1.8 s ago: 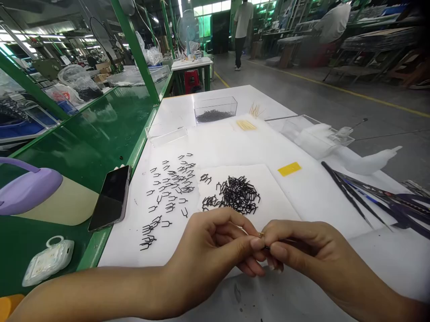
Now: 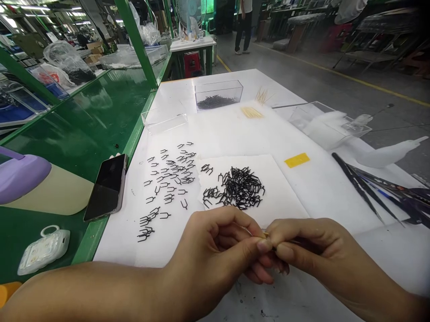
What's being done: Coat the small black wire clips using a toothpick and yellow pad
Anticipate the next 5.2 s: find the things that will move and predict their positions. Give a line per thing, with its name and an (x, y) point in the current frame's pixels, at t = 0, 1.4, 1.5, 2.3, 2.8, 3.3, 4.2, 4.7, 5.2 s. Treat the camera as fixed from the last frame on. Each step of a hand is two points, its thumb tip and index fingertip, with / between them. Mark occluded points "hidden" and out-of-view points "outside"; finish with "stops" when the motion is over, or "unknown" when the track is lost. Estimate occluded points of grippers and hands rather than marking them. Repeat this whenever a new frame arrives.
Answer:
wooden toothpick: (279, 237) hidden hidden hidden (295, 237) (290, 222) (283, 201) (292, 232) (294, 238)
small black forked wire clip: (267, 238) hidden hidden (278, 251) (276, 251) (276, 253) (265, 233) (273, 241) (273, 248)
left hand: (294, 245)/(268, 247) (264, 239)/(284, 265) (263, 235)/(277, 261) (255, 240)/(275, 258) (259, 246)/(275, 261) (258, 244)/(273, 262) (260, 231)/(267, 244) (250, 229)/(263, 250) (253, 239)/(275, 252)
right hand: (267, 247)/(268, 257) (273, 241)/(266, 250) (275, 246)/(273, 261) (275, 250)/(279, 266) (272, 250)/(279, 267) (271, 251)/(285, 274) (271, 201)/(268, 211) (271, 241)/(269, 245) (270, 250)/(273, 251)

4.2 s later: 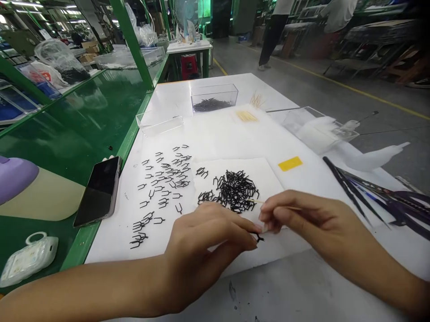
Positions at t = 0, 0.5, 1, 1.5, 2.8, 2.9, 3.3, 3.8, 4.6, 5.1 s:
wooden toothpick: (275, 205) (284, 237) (285, 242) (286, 245) (283, 239) (283, 239) (282, 238) (314, 167) (313, 160) (323, 153)
small black forked wire clip: (258, 238) (266, 246) (266, 253) (267, 256) (263, 245) (263, 245) (262, 244) (253, 231) (240, 214) (242, 218)
left hand: (253, 236)/(260, 250) (243, 234)/(256, 255) (246, 244)/(267, 257) (241, 242)/(260, 259) (249, 242)/(258, 253) (248, 240)/(258, 254) (251, 242)/(260, 251) (245, 228)/(252, 240) (233, 210)/(240, 217) (239, 217)/(241, 220)
right hand: (264, 205)/(261, 216) (264, 245)/(262, 250) (263, 255)/(266, 256) (265, 258)/(267, 256) (262, 247)/(265, 253) (261, 248)/(264, 254) (262, 250)/(266, 253) (314, 159)/(303, 156) (311, 149)/(304, 159) (323, 144)/(314, 154)

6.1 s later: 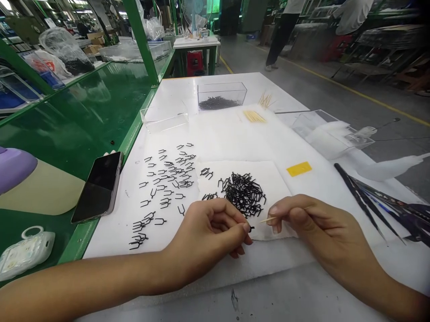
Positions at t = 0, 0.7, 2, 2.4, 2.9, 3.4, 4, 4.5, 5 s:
wooden toothpick: (278, 217) (273, 221) (330, 187) (335, 160) (329, 163) (342, 157) (332, 162) (327, 164) (335, 160)
left hand: (252, 230)/(248, 231) (250, 222)/(248, 227) (251, 225)/(246, 230) (255, 223)/(247, 228) stops
right hand: (285, 205)/(272, 218) (277, 207)/(268, 222) (332, 171)/(313, 187) (329, 151)/(324, 162) (323, 153)/(318, 165) (346, 147)/(331, 157) (333, 152)/(322, 161) (319, 154)/(317, 162) (334, 150)/(324, 161)

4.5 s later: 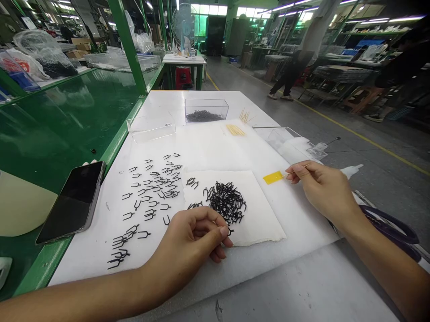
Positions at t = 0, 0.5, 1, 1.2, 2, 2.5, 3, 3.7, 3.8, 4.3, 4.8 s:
wooden toothpick: (294, 173) (298, 169) (256, 220) (252, 221) (252, 221) (251, 222) (261, 220) (257, 225) (255, 226) (255, 227) (266, 218)
left hand: (235, 228)/(228, 234) (233, 226)/(227, 232) (230, 224)/(227, 231) (232, 224)/(228, 231) (231, 223)/(228, 230) (230, 224)/(228, 231) (233, 229)/(231, 229) (227, 235)/(233, 244) stops
right hand: (288, 164)/(287, 171) (297, 162)/(290, 170) (262, 210)/(251, 222) (257, 213)/(246, 227) (259, 213)/(248, 226) (259, 214)/(247, 228) (272, 213)/(258, 223) (266, 218)/(252, 228) (264, 219)/(251, 228) (265, 220)/(252, 231) (276, 207)/(263, 216)

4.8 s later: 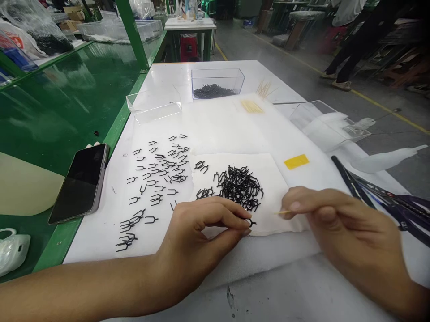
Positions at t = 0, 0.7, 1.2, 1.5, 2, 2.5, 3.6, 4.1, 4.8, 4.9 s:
wooden toothpick: (297, 210) (325, 157) (337, 152) (355, 160) (285, 214) (275, 217) (336, 190) (345, 192) (349, 200) (350, 201)
small black forked wire clip: (251, 223) (248, 220) (248, 220) (246, 217) (248, 221) (248, 222) (192, 161) (167, 175) hidden hidden
left hand: (243, 226)/(250, 240) (236, 220)/(247, 233) (236, 220)/(244, 235) (236, 219)/(244, 233) (236, 226)/(246, 235) (236, 228)/(246, 235) (190, 165)/(193, 166) (165, 172)/(166, 174) (168, 178)/(172, 178) (172, 178)/(176, 178)
right hand: (313, 198)/(292, 208) (327, 147)/(317, 155) (340, 142)/(327, 151) (364, 146)/(335, 157) (295, 207)/(279, 218) (284, 208)/(268, 219) (349, 186)/(327, 188) (362, 181)/(328, 194) (368, 189)/(331, 202) (369, 189)/(332, 202)

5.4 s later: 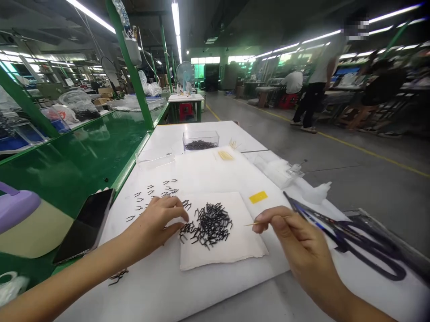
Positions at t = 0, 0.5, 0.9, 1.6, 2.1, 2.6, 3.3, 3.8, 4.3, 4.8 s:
wooden toothpick: (262, 223) (261, 227) (262, 225) (259, 225) (255, 223) (250, 225) (254, 225) (243, 235) (233, 237) (235, 237)
small black forked wire clip: hidden hidden hidden hidden hidden hidden hidden (214, 247) (223, 239) (228, 241)
right hand: (266, 215)/(255, 225) (271, 214)/(255, 229) (270, 210)/(254, 226) (267, 209)/(251, 225) (263, 209)/(248, 224) (259, 210)/(246, 225) (258, 211)/(243, 225) (249, 226)/(233, 238) (231, 233)/(226, 243) (227, 243)/(231, 265)

